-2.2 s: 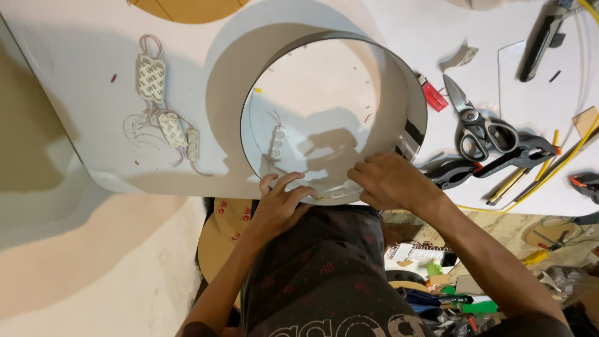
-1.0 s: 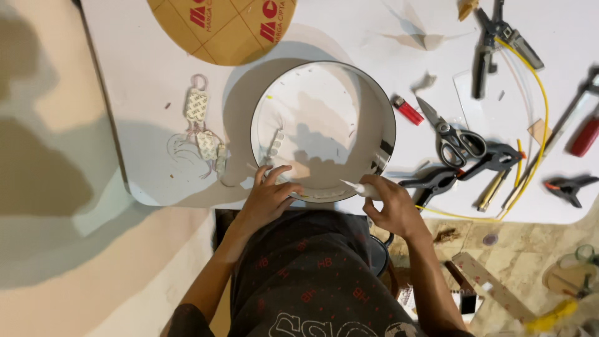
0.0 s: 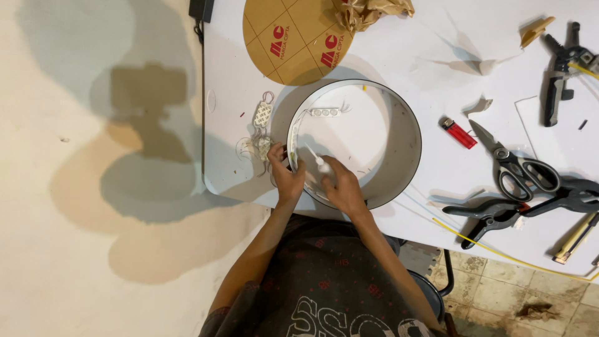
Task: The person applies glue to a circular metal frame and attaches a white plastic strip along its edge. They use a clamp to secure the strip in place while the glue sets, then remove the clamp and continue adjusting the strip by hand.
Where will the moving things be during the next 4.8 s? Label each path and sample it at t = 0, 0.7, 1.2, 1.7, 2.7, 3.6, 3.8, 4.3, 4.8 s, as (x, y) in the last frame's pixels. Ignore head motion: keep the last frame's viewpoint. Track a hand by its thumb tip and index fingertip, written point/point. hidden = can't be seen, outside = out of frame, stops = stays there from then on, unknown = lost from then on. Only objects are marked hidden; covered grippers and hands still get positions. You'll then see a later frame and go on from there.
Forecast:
white glue bottle: (325, 168) (325, 157) (323, 160) (322, 159) (327, 156) (319, 157) stops
left hand: (299, 159)/(277, 144) (292, 157)/(286, 152) stops
right hand: (325, 175)/(322, 156) (325, 167)/(318, 150) (324, 168)/(316, 154) (323, 167)/(315, 153) (328, 164)/(321, 150) (320, 163)/(314, 152) stops

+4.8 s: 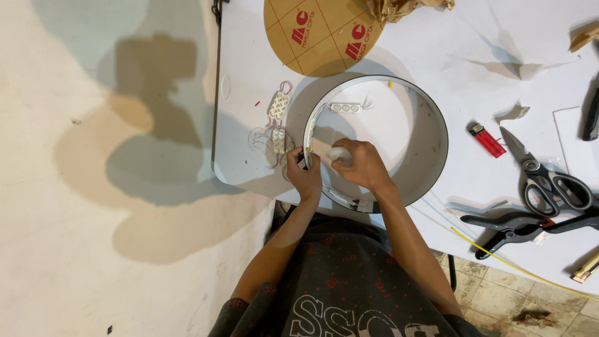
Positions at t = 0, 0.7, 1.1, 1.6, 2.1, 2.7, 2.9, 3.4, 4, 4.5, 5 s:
white glue bottle: (339, 154) (340, 155) (339, 154) (340, 154) (339, 154) (338, 153) (345, 151) (353, 151) (380, 159) (476, 220) (439, 206)
left hand: (311, 153)/(301, 149) (308, 155)/(298, 152) (308, 154)/(297, 151) (308, 154)/(297, 153) (308, 154)/(297, 152) (311, 154)/(297, 151) (309, 154)/(297, 151) (312, 151)/(296, 147) (312, 150)/(295, 144) (264, 145)/(278, 137) (317, 123)/(316, 117)
right hand: (338, 162)/(334, 150) (340, 162)/(335, 149) (339, 162)/(334, 150) (339, 161)/(334, 148) (339, 161)/(334, 149) (338, 159)/(332, 147) (344, 158)/(339, 146) (352, 160)/(345, 142) (380, 167)/(376, 147) (467, 227)/(482, 210) (433, 206)/(455, 203)

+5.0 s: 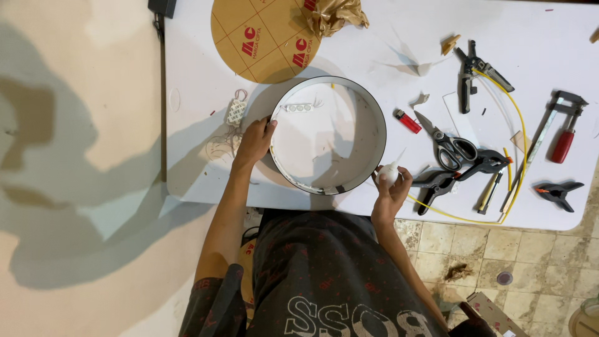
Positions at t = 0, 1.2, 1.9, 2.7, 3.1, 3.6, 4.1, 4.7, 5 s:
round metal frame with white base: (327, 136) (349, 124) (350, 125) (350, 123) (351, 122) (349, 121) (346, 126) (343, 127) (341, 126)
white glue bottle: (388, 174) (381, 185) (351, 173) (352, 170) (358, 169) (441, 156) (493, 115) stops
left hand: (277, 121)/(272, 119) (321, 180)/(326, 176) (318, 179)/(322, 180) (317, 179)/(323, 176) (316, 180)/(323, 175) (319, 176)/(326, 173) (320, 181)/(328, 176) stops
right hand: (384, 175)/(399, 169) (379, 189)/(373, 174) (351, 177)/(345, 166) (352, 172)/(346, 166) (357, 172)/(352, 169) (433, 165)/(444, 143) (486, 118)/(506, 109) (456, 157)/(468, 134) (458, 163)/(480, 143)

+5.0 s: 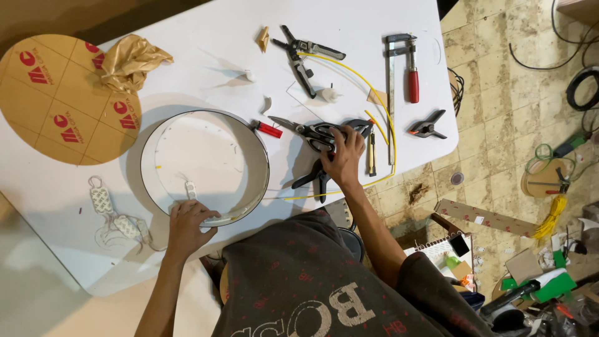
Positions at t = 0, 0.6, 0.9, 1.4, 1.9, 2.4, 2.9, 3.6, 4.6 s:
large black spring clamp with orange tips: (352, 130) (357, 123) (363, 120) (320, 176) (212, 209) (209, 252) (236, 216) (211, 238) (205, 201)
left hand: (215, 228)/(218, 218) (216, 229)/(218, 220) (215, 228)/(218, 220) (246, 237)/(238, 194) (181, 208)/(224, 205) (183, 231)/(210, 242) (220, 241)/(249, 233) (214, 235)/(218, 242) (176, 190)/(198, 186)
right hand: (325, 151)/(331, 129) (360, 133)/(371, 131) (357, 128)/(364, 128) (318, 204)/(318, 189) (206, 267)/(222, 222) (185, 299)/(182, 250) (229, 241)/(241, 204) (201, 306)/(185, 293) (193, 195)/(186, 196)

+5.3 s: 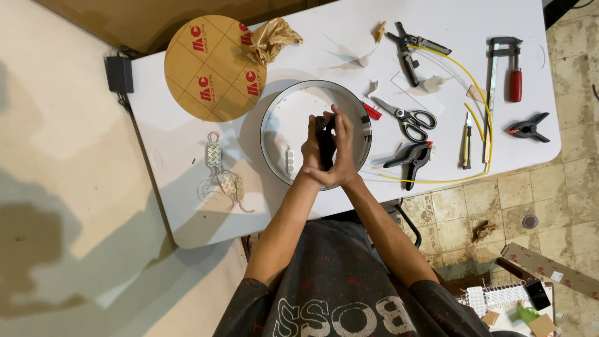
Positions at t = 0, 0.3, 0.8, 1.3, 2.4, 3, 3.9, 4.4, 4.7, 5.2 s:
round metal frame with white base: (315, 135) (315, 135) (315, 135) (315, 135) (318, 128) (314, 121) stops
large black spring clamp with orange tips: (325, 139) (328, 142) (337, 112) (349, 116) (333, 172) (333, 172) (330, 174) (358, 165) stops
left hand: (311, 112)/(327, 119) (311, 115)/(327, 121) (320, 108)/(340, 112) (318, 119)/(328, 115) (313, 184)/(311, 180) (318, 179)/(316, 175) (318, 179)/(316, 174) (319, 185)/(314, 166) (304, 188)/(295, 170) (311, 190)/(292, 170)
right hand: (301, 170)/(339, 113) (306, 170)/(346, 118) (321, 126)/(367, 81) (363, 119)/(391, 83) (336, 176)/(346, 171) (336, 174)/(345, 171) (330, 184)/(337, 180) (342, 191)/(339, 180) (360, 193)/(358, 184) (360, 201)/(356, 199)

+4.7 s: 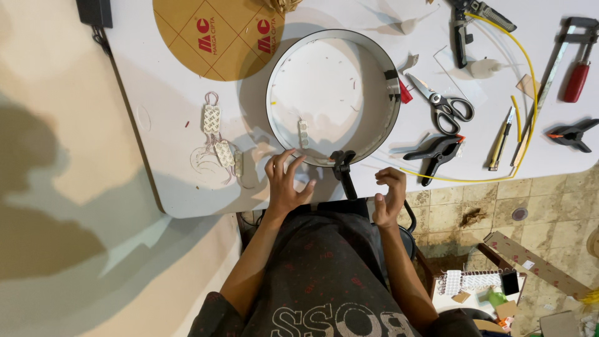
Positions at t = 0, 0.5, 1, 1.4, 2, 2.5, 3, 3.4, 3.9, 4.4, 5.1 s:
round metal frame with white base: (333, 98) (333, 98) (333, 98) (333, 104) (327, 111) stops
small white LED module with wires: (303, 133) (303, 133) (303, 133) (303, 133) (303, 133) (318, 153) (318, 164) (311, 166) (312, 173) (318, 173) (318, 166)
left hand: (315, 179)/(305, 157) (322, 182)/(303, 157) (302, 156)/(280, 138) (291, 158)/(280, 150) (325, 173)/(321, 172) (316, 161)/(319, 154) (326, 163)/(315, 173) (306, 155)/(308, 170) (312, 162)/(318, 170) (321, 166)/(326, 174) (319, 161)/(320, 170)
right hand: (378, 195)/(376, 183) (375, 203)/(370, 197) (375, 163)/(393, 145) (378, 153)/(395, 130) (407, 157)/(401, 140) (391, 201)/(383, 197) (329, 169)/(325, 161) (320, 172)/(317, 165) (319, 172)/(319, 169) (322, 175)/(321, 169) (324, 170)/(325, 165)

